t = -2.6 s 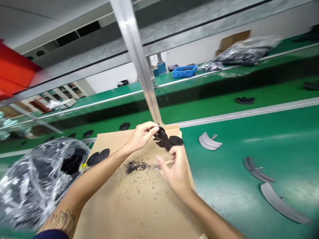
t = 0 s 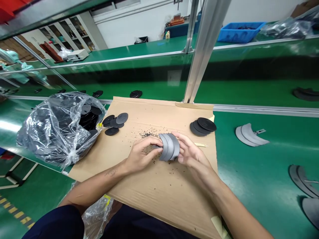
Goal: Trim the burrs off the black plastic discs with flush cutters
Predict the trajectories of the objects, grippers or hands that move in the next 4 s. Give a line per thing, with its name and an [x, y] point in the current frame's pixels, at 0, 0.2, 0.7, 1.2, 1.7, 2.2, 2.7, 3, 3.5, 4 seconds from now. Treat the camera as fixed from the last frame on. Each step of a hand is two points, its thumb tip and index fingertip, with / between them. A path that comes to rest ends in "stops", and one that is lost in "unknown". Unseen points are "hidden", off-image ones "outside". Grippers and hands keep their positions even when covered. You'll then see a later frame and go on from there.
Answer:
curved black plastic part: [169, 147] [168, 149] [171, 145] [172, 148] [169, 151] [168, 155] [165, 155] [166, 157] [161, 154] [163, 157]
left hand: [161, 148]/[162, 145] [161, 149]/[162, 145] [158, 150]/[163, 151] [164, 148]/[163, 132] [164, 151]/[163, 141] [165, 155]/[162, 148] [162, 154]/[162, 152] [163, 157]/[164, 155] [162, 153]/[163, 152] [155, 157]/[162, 142]
right hand: [176, 154]/[171, 131] [174, 147]/[171, 134] [175, 145]/[176, 136] [175, 146]/[176, 137] [168, 150]/[163, 144] [168, 153]/[161, 151] [165, 156]/[166, 164] [168, 159]/[168, 168] [165, 155]/[165, 164] [164, 156]/[163, 162]

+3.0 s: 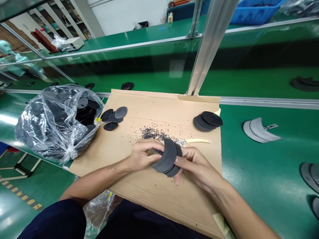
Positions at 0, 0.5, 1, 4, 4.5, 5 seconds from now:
curved black plastic part: [168, 158] [166, 155] [168, 157] hidden hidden [166, 167]
left hand: [165, 155]/[166, 153] [164, 151]/[165, 149] [156, 156]/[164, 139] unknown
right hand: [171, 159]/[170, 167] [167, 154]/[167, 163] [166, 154]/[164, 160] unknown

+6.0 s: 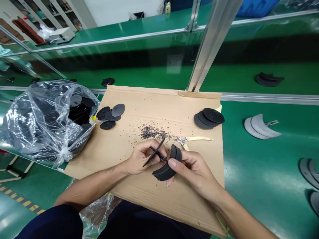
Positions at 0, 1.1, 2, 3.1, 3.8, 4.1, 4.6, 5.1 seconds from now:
curved black plastic part: [168, 165] [165, 155] [170, 149] [179, 148] [172, 156] [174, 148] [165, 155] [166, 155]
black oval disc: [118, 110] [118, 110] [118, 110] [163, 141] [170, 145] [170, 149] [163, 159] [165, 158]
left hand: [161, 160]/[164, 156] [164, 147]/[164, 147] [166, 151]/[166, 135] [162, 136]/[161, 126] [167, 147]/[165, 133] [166, 150]/[167, 131] [165, 159]/[170, 146] [167, 162]/[172, 148]
right hand: [167, 159]/[168, 173] [167, 148]/[168, 168] [164, 154]/[162, 146] [172, 146]/[168, 138] [169, 147]/[165, 140] [170, 149]/[165, 143] [174, 156]/[164, 145] [168, 158]/[158, 148]

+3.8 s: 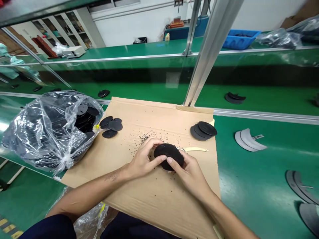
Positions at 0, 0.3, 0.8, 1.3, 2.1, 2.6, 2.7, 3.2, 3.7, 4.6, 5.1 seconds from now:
curved black plastic part: [169, 165] [172, 157] [163, 162] [164, 163] [151, 182] [155, 149] [155, 149] [156, 150] [155, 152] [155, 154] [161, 149]
black oval disc: [168, 154] [168, 157] [161, 166] [163, 165] [157, 181] [154, 152] [155, 152] [156, 153] [153, 154] [155, 156] [158, 150]
cream-handled flush cutters: [188, 150] [188, 150] [188, 150] [188, 150] [188, 150] [185, 156] [185, 155] [181, 154] [178, 157] [179, 150] [182, 151]
left hand: [165, 156]/[164, 143] [164, 159]/[165, 141] [164, 166]/[168, 155] [165, 169]/[169, 156] [164, 174]/[164, 175] [161, 153]/[164, 145] [160, 152]/[162, 143] [160, 154]/[163, 146] [160, 157]/[164, 149] [160, 156]/[166, 143] [159, 152]/[157, 144]
right hand: [167, 156]/[163, 149] [168, 158]/[163, 152] [171, 165]/[163, 154] [166, 166]/[157, 156] [167, 173]/[163, 172] [180, 164]/[184, 145] [184, 163]/[187, 147] [178, 156]/[176, 147] [174, 161]/[175, 149] [176, 152]/[179, 142] [177, 154]/[178, 143]

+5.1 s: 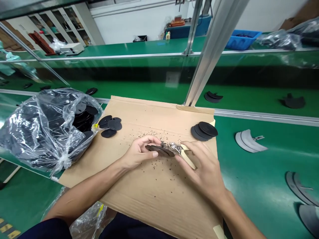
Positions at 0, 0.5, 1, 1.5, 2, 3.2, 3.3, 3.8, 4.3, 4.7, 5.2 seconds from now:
curved black plastic part: [161, 149] [157, 160] [156, 161] [162, 147] [143, 94] stops
black oval disc: [158, 151] [155, 163] [155, 164] [153, 141] hidden hidden hidden hidden hidden hidden hidden
cream-handled flush cutters: [183, 152] [176, 160] [174, 163] [187, 152] [190, 152] stops
curved black plastic part: [213, 98] [213, 98] [213, 98] [213, 98] [213, 98] [183, 97] [179, 97] [175, 161] [173, 159] [166, 158] [165, 166]
left hand: [159, 153]/[157, 144] [156, 163]/[152, 157] [157, 167]/[153, 160] [156, 140]/[156, 130] [139, 94]/[140, 91] unknown
right hand: [178, 155]/[179, 144] [176, 160]/[174, 150] [174, 161]/[172, 155] [185, 150]/[187, 147] [178, 164]/[186, 151] [179, 156]/[181, 152] [184, 151]/[183, 142] [176, 155]/[172, 153] [173, 158]/[173, 155] [174, 163]/[165, 157] [175, 167]/[166, 159]

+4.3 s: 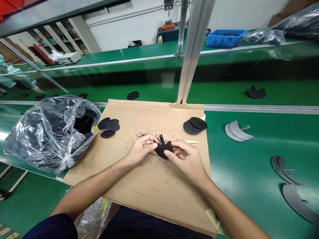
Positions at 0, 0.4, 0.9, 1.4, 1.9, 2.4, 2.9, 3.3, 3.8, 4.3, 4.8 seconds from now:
curved black plastic part: [164, 149] [158, 148] [158, 156] [159, 153] [156, 153] [154, 143] [159, 152] [160, 154] [158, 149] [157, 149] [164, 148]
left hand: [159, 143]/[158, 143] [159, 153]/[160, 141] [156, 155]/[160, 149] [147, 147]/[155, 137] [154, 150]/[161, 147] [153, 145]/[155, 145] [154, 148]/[152, 164] [154, 145]/[151, 162] [153, 157]/[155, 149] [153, 153]/[157, 148] [120, 133]/[122, 130]
right hand: [165, 149]/[166, 147] [166, 153]/[157, 148] [167, 156]/[158, 149] [163, 151]/[162, 146] [164, 148]/[159, 149] [164, 146]/[163, 141] [165, 144]/[165, 152] [164, 145]/[167, 157] [164, 146]/[162, 145] [167, 140]/[161, 139] [164, 144]/[165, 145]

